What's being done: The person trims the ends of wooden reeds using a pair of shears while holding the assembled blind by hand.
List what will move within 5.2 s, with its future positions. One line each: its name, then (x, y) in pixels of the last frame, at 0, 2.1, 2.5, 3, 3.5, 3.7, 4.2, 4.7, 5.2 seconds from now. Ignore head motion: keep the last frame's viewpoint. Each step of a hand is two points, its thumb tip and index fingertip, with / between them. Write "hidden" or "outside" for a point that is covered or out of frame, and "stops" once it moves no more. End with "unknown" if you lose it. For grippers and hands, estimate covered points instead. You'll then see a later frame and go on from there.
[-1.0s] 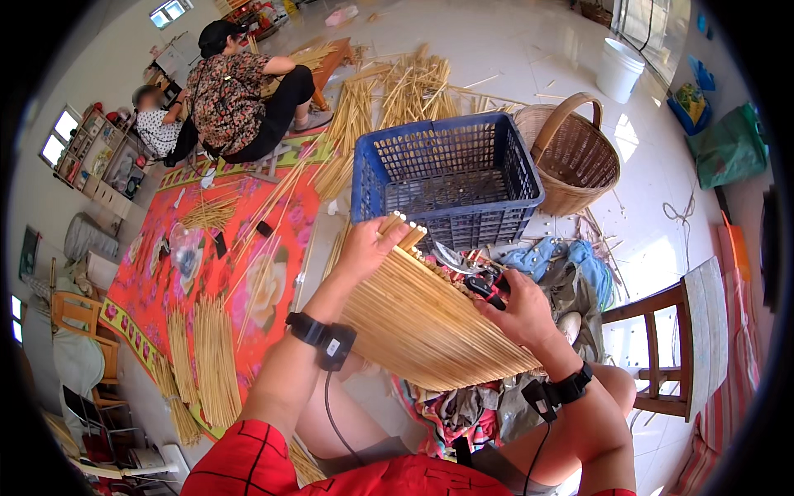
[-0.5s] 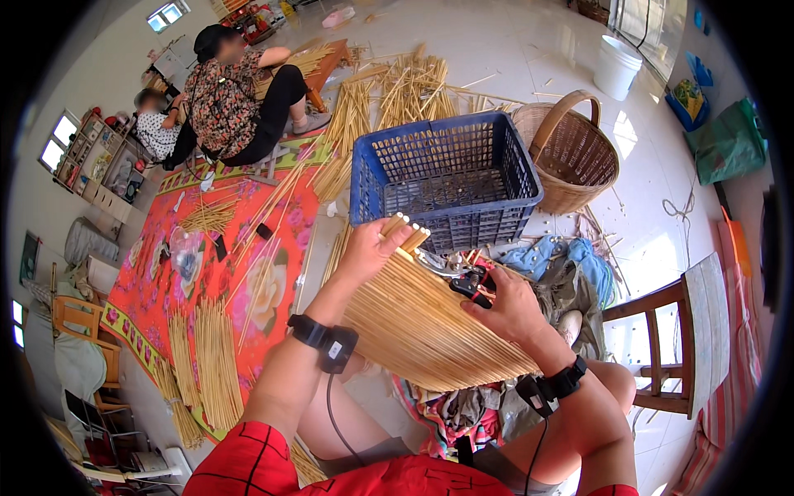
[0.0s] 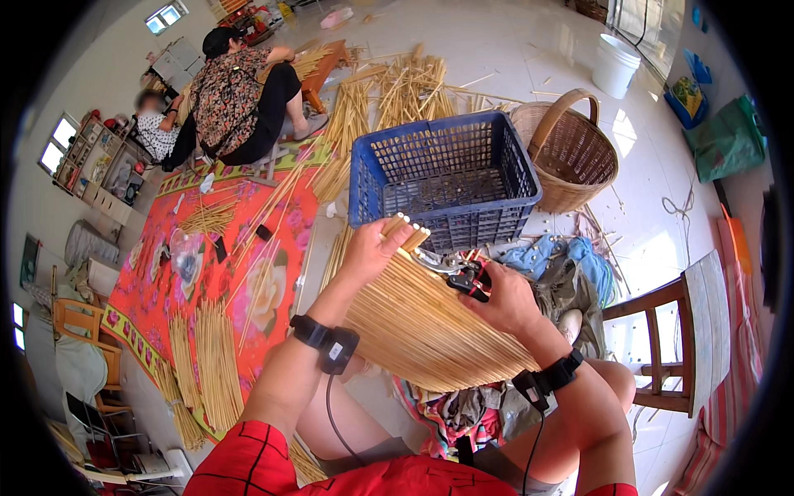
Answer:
assembled wooden reed blind: (424, 324) (413, 317) (407, 316) (410, 319) (413, 316) (422, 320) stops
red and black pruning shears: (463, 277) (477, 316) (471, 316) (473, 316) (502, 297) (486, 303) (477, 307) stops
left hand: (410, 226)/(404, 230) (393, 288)/(398, 260) (383, 295)/(383, 263) (389, 290)/(382, 268) (383, 273)/(386, 245) (390, 280)/(394, 251) (395, 284)/(399, 257) stops
right hand: (463, 298)/(484, 278) (479, 341)/(506, 303) (473, 345)/(501, 310) (477, 343)/(506, 322) (500, 328)/(521, 296) (489, 332)/(511, 294) (481, 335)/(502, 296) (484, 335)/(506, 294) (475, 335)/(497, 290)

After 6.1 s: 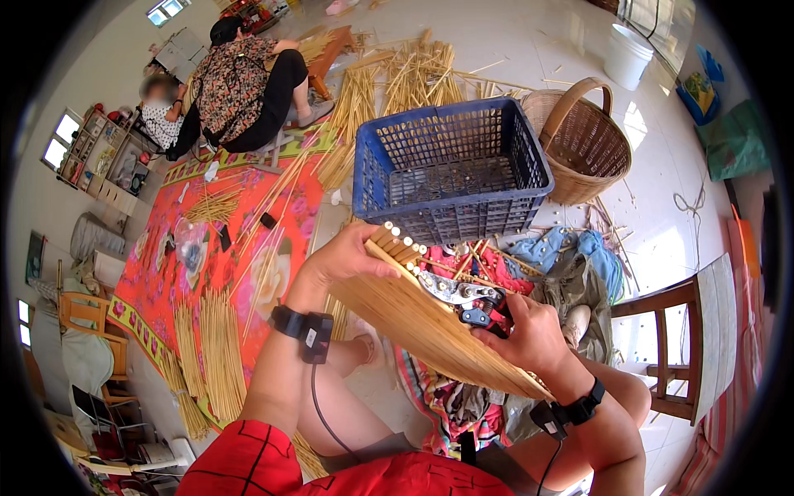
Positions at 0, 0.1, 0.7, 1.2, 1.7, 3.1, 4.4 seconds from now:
red and black pruning shears: (474, 304) (474, 305) (479, 294) (482, 293) (486, 285) (484, 270) (481, 274)
left hand: (397, 278)/(403, 247) (398, 279)/(403, 251) (407, 271)/(413, 240) (400, 266)/(405, 234) (410, 267)/(413, 237) (414, 266)/(419, 236) (418, 263)/(423, 233)
right hand: (477, 334)/(510, 311) (478, 335)/(511, 313) (481, 322)/(513, 294) (483, 319)/(514, 303) (487, 315)/(513, 286) (485, 298)/(513, 260) (477, 304)/(506, 265)

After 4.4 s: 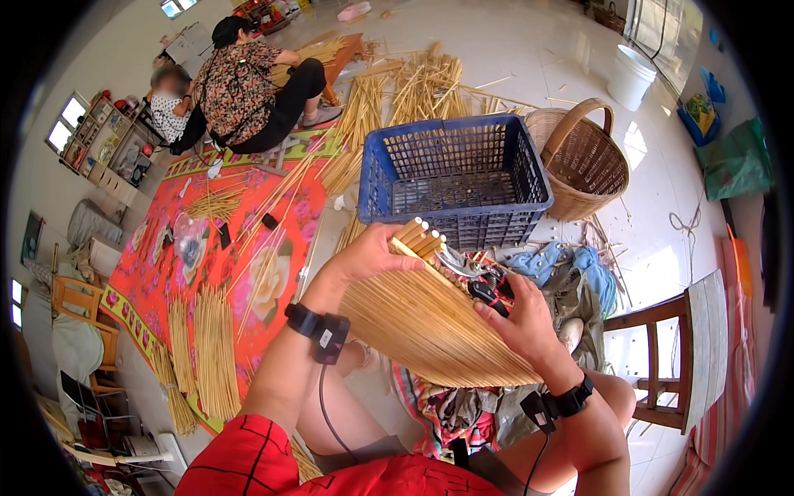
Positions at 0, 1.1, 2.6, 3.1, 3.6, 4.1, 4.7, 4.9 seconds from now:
right hand: (478, 309)/(506, 274) (489, 308)/(515, 292) (487, 308)/(512, 282) (475, 313)/(502, 288) (474, 311)/(503, 290) (490, 308)/(517, 293) (481, 308)/(506, 282) (483, 305)/(509, 283)

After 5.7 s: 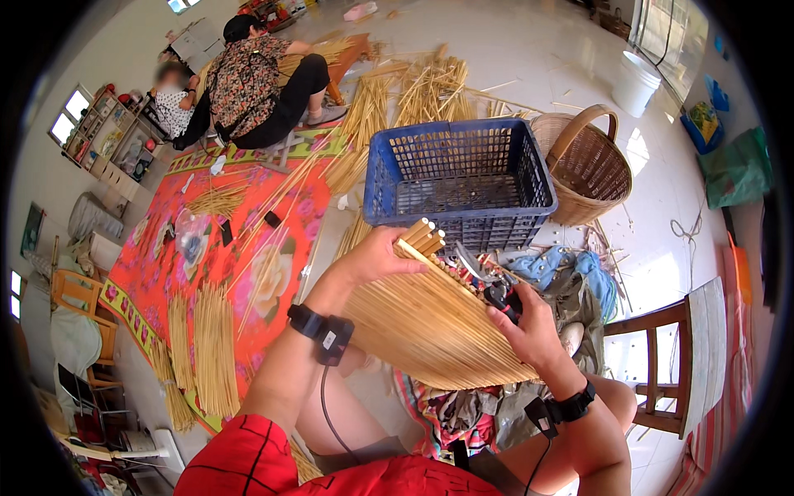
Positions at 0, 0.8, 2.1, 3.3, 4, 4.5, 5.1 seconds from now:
right hand: (487, 313)/(510, 294) (482, 307)/(509, 282) (476, 312)/(503, 292) (481, 309)/(508, 289) (480, 315)/(509, 290) (481, 309)/(509, 277) (480, 309)/(508, 275)

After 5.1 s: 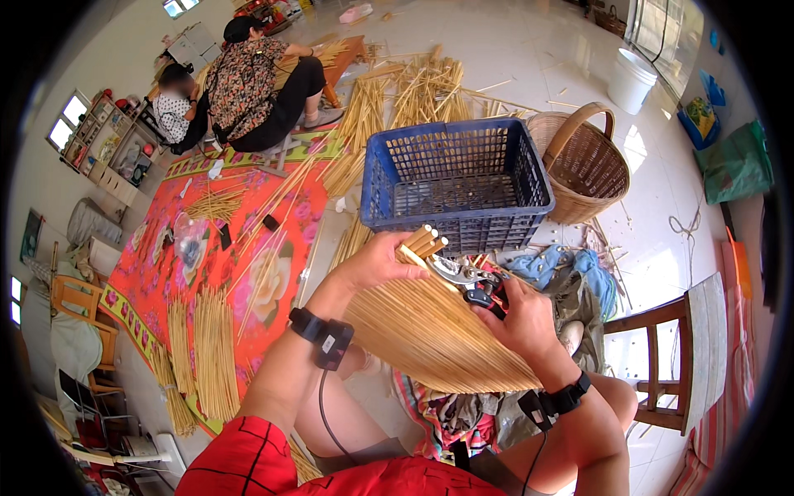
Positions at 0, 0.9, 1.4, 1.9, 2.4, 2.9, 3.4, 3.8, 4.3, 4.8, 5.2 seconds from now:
red and black pruning shears: (476, 285) (484, 284) (483, 279) (491, 278) (479, 282) (481, 283) (481, 286) (478, 282) (477, 283) (491, 283) (478, 294)
right hand: (477, 310)/(505, 275) (482, 312)/(504, 288) (481, 307)/(506, 281) (487, 302)/(514, 292) (477, 309)/(502, 280) (479, 307)/(506, 278) (478, 312)/(503, 287) (475, 308)/(501, 283) (473, 309)/(504, 282) (485, 311)/(514, 290) (476, 321)/(505, 295)

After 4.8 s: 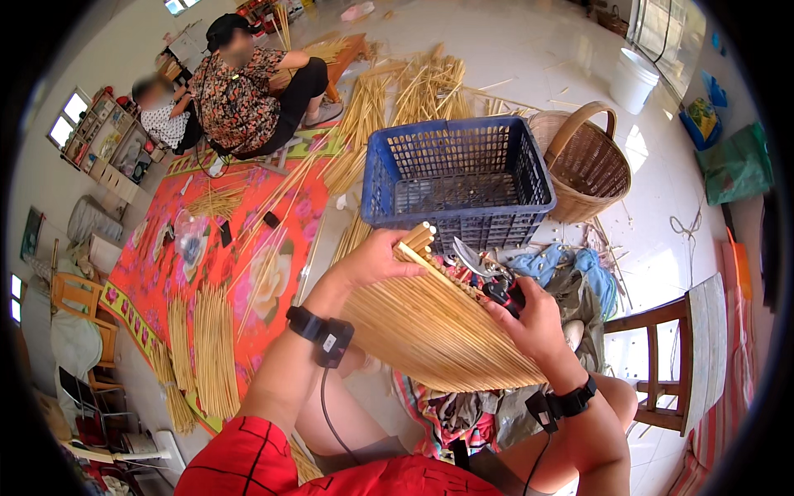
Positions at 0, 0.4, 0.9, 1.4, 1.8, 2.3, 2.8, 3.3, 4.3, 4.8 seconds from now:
red and black pruning shears: (493, 281) (480, 292) (479, 287) (480, 283) (488, 290) (483, 279) (484, 278) (479, 282) (478, 278) (509, 265)
right hand: (486, 309)/(515, 289) (478, 319)/(507, 293) (481, 313)/(508, 287) (483, 309)/(511, 283) (488, 315)/(515, 284) (480, 307)/(507, 270) (483, 304)/(510, 283) (477, 309)/(503, 270) (479, 305)/(509, 283) (495, 291)/(516, 278)

